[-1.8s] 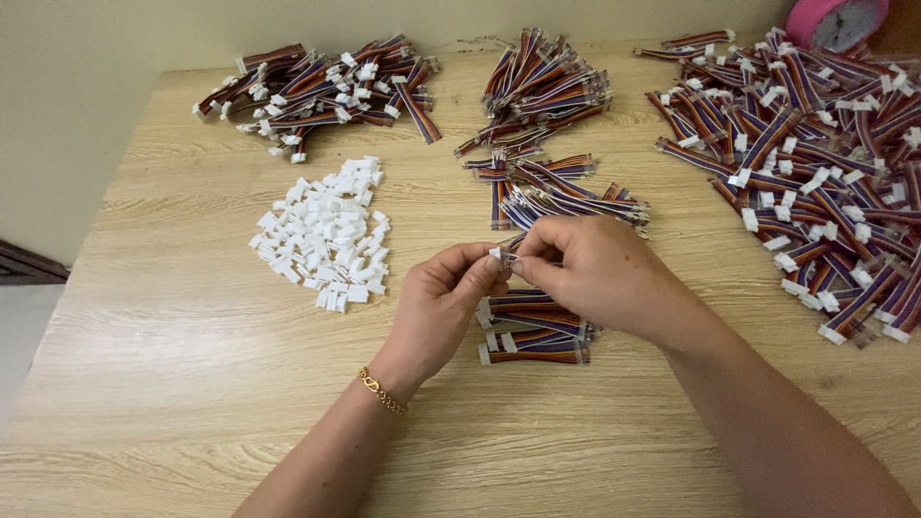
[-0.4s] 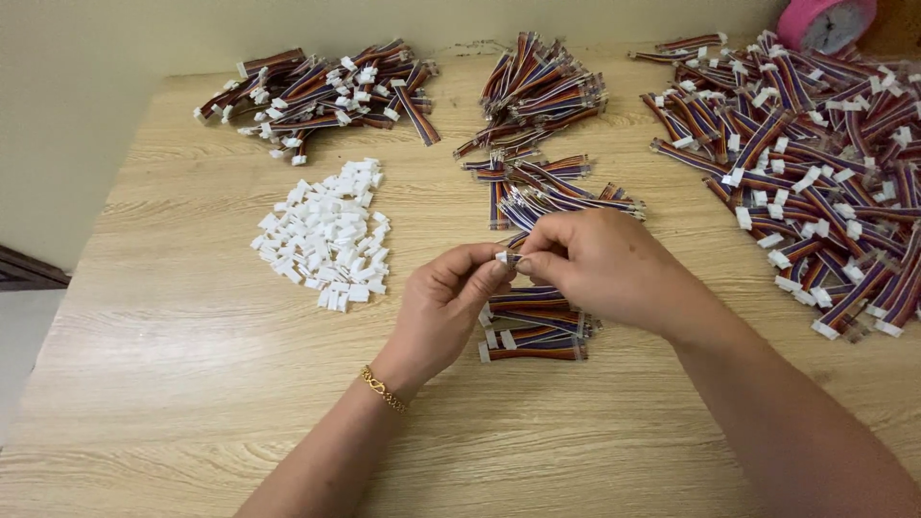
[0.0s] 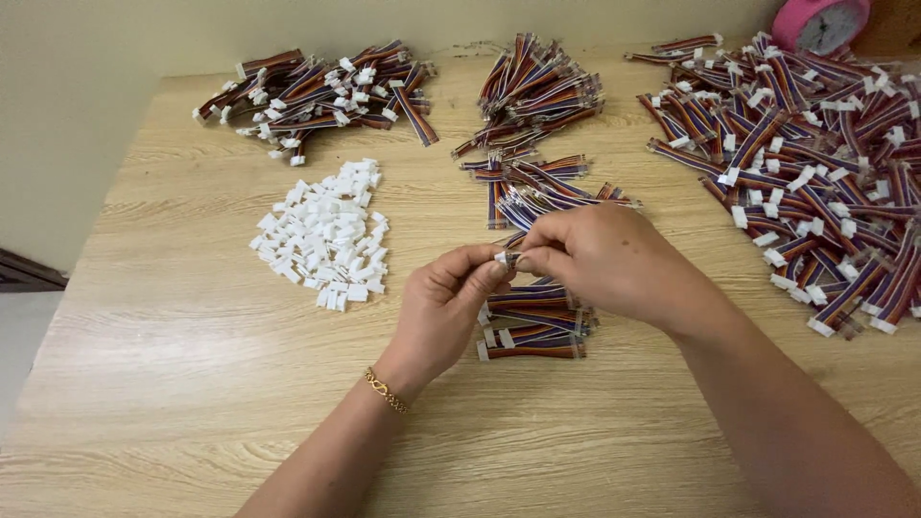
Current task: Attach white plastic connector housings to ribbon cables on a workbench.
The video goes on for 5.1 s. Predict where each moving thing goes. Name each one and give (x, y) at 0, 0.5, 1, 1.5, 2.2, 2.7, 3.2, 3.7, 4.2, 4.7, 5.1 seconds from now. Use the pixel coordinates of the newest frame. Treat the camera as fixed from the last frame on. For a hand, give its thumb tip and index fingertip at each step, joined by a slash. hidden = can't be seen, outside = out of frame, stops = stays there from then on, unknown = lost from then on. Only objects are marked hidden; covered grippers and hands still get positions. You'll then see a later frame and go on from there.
multicolored ribbon cable: (520, 259) (527, 269) (524, 266) (519, 266) (545, 288) (539, 299) stops
white connector housing: (501, 259) (514, 268) (510, 268) (504, 265) hidden hidden hidden (489, 319) (489, 319) hidden hidden
multicolored ribbon cable: hidden hidden hidden hidden hidden (563, 154) (551, 83) (531, 178) (533, 218) (484, 213) (484, 222)
left hand: (500, 265)/(512, 256) (512, 277)/(523, 268) (499, 268)/(513, 261) (499, 269)/(511, 260) (504, 283)/(510, 266) (523, 296)/(515, 273) (521, 280)/(515, 251) (540, 256)/(514, 178) (516, 243)/(516, 218) (527, 221)/(527, 211) (515, 214)/(520, 254)
right hand: (535, 261)/(537, 274) (540, 269)/(550, 286) (542, 270)/(551, 296) (534, 270)/(549, 292) (645, 188)/(638, 183) (588, 160)/(586, 148) (590, 89)/(583, 90) (559, 191)/(548, 165) (556, 225)/(551, 231) (540, 208)/(531, 219) (531, 227)/(528, 245)

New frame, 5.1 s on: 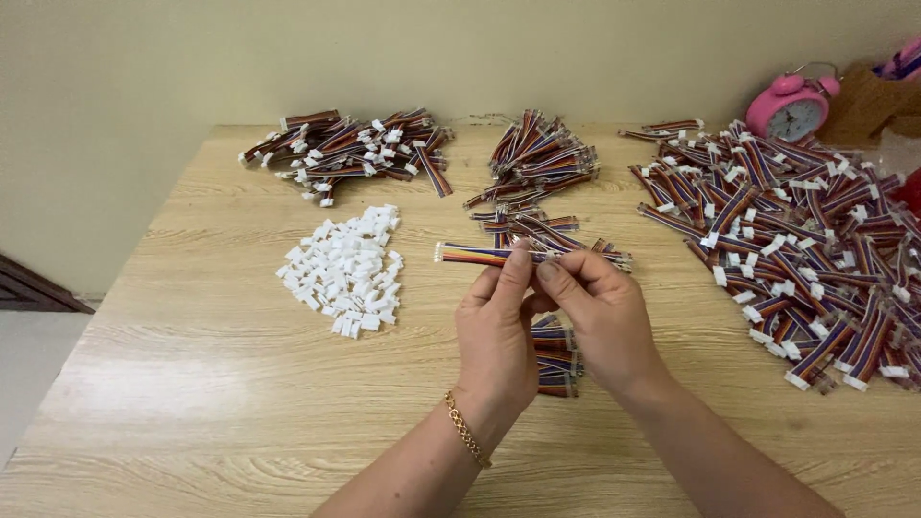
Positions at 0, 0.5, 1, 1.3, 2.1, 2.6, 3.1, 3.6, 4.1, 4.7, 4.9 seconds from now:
multicolored ribbon cable: (497, 256) (499, 257) (516, 279) (521, 280) (521, 282) (517, 291) (513, 277) (514, 277) (511, 274) (524, 269) (525, 270)
left hand: (524, 251)/(526, 285) (472, 233)/(478, 252) (517, 268)/(520, 298) (529, 265)/(532, 293) (512, 272)/(517, 264) (508, 276)/(514, 275) (509, 280)/(509, 269) (511, 273)/(513, 266) (509, 263)/(516, 275) (399, 266)/(383, 268) (394, 266)/(386, 259)
right hand: (537, 263)/(533, 278) (541, 270)/(539, 281) (525, 288)/(511, 289) (523, 289)/(513, 297) (528, 294)/(515, 294) (525, 305)/(517, 310) (517, 284)/(512, 297) (513, 286)/(507, 294) (515, 286)/(506, 291) (523, 264)/(516, 274) (522, 274)/(519, 282)

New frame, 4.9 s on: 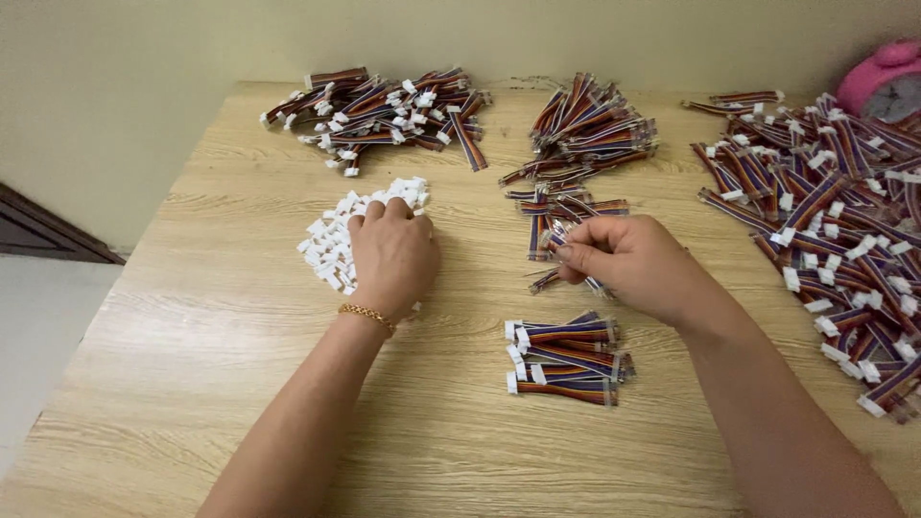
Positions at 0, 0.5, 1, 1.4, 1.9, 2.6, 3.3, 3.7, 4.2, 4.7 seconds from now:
multicolored ribbon cable: (566, 252) (565, 264) (563, 274) stops
white connector housing: hidden (518, 244) (538, 266) (542, 269) stops
left hand: (426, 240)/(420, 233) (523, 254)/(521, 225) (539, 278)/(539, 245) (535, 275)/(541, 248) (532, 272)/(541, 248) (541, 278)/(547, 254) (544, 283)/(552, 259) (539, 277)/(548, 254) (542, 280)/(551, 257) (540, 281)/(554, 262)
right hand: (562, 256)/(558, 264) (573, 274)/(570, 292) (584, 285)/(582, 299) (587, 288)/(581, 299) (585, 291)/(582, 301) (587, 289)/(587, 302) (579, 290)/(583, 307) stops

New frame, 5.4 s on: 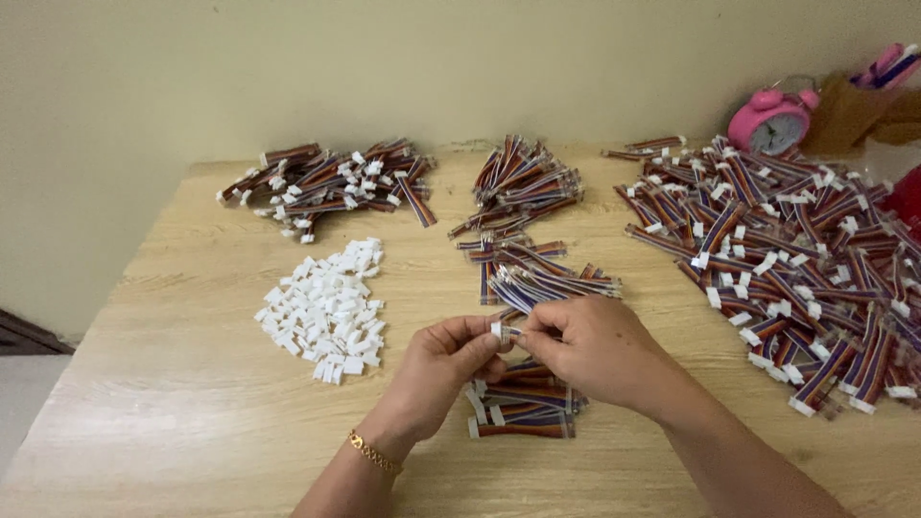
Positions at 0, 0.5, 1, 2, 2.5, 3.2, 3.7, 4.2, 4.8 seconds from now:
multicolored ribbon cable: (515, 332) (515, 329) (509, 327) (511, 331) (510, 335) (515, 338) (510, 342) (513, 341) (535, 357)
left hand: (492, 341)/(505, 336) (495, 334)/(501, 321) (491, 331)/(500, 323) (497, 339)/(507, 326) (492, 339)/(502, 327) (501, 347)/(505, 327) (488, 343)/(497, 323) (499, 348)/(508, 327) (489, 360)/(500, 338)
right hand: (525, 342)/(532, 354) (528, 343)/(529, 356) (528, 341)/(524, 354) (525, 335)/(523, 350) (524, 345)/(532, 365) (529, 340)/(541, 362) (527, 347)/(533, 370) (525, 341)/(533, 372) (602, 255)/(603, 249)

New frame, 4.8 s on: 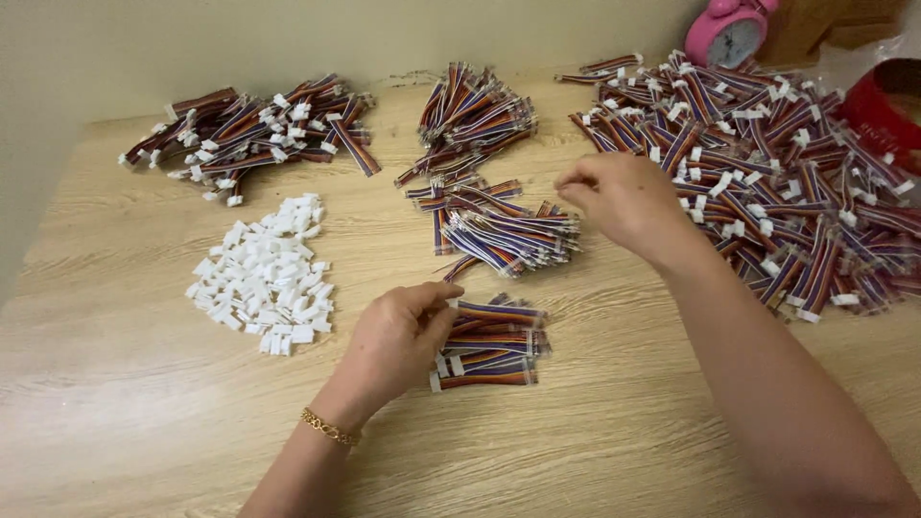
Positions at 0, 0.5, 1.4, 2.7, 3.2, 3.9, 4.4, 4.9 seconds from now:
multicolored ribbon cable: (499, 312) (505, 312) (487, 349) stops
white connector housing: (452, 304) (457, 305) (434, 347) stops
multicolored ribbon cable: (491, 191) (496, 188) (429, 286) (447, 303) (458, 306) (456, 310) (422, 302) (440, 279)
left hand: (451, 320)/(462, 296) (457, 317)/(456, 292) (474, 290)/(474, 263) (425, 264)/(442, 247) (457, 289)/(467, 270) (447, 288)/(461, 282) (430, 271)/(439, 265) (334, 248)/(325, 246)
right hand: (565, 199)/(565, 192) (521, 195)/(524, 182) (476, 260)/(457, 270) (487, 301)/(475, 290) (461, 300)/(458, 307) (478, 311)/(470, 315) (446, 291)/(440, 294) (455, 277)/(455, 282)

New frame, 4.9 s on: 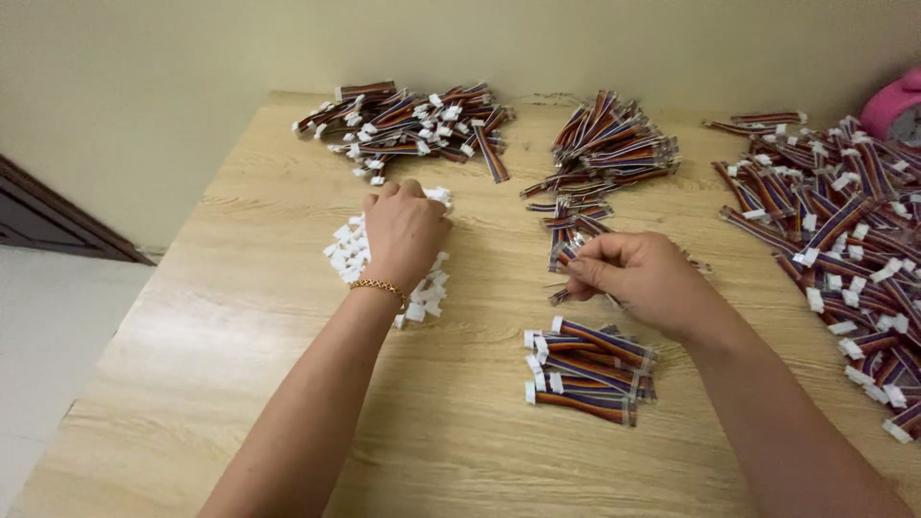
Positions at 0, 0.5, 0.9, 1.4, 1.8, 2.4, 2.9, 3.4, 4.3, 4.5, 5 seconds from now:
multicolored ribbon cable: (571, 260) (585, 254) (587, 272) (593, 293) (591, 296) (593, 301) stops
white connector housing: hidden hidden (576, 287) (560, 279) (566, 287) (567, 292) (568, 290) (576, 299) stops
left hand: (448, 220)/(440, 216) (519, 259)/(529, 244) (571, 288)/(577, 267) (551, 277)/(564, 252) (556, 285)/(571, 264) (558, 291)/(573, 271) (561, 292)/(573, 270) (569, 300)/(579, 275) (569, 297)/(576, 287) stops
right hand: (572, 266)/(570, 272) (586, 255)/(581, 265) (595, 280)/(588, 290) (606, 310)/(602, 322) (608, 314)/(602, 327) (612, 318)/(609, 329) (611, 316)/(603, 322) (610, 313)/(601, 325) (611, 313)/(617, 332) (613, 314)/(616, 334) (607, 315)/(611, 337)

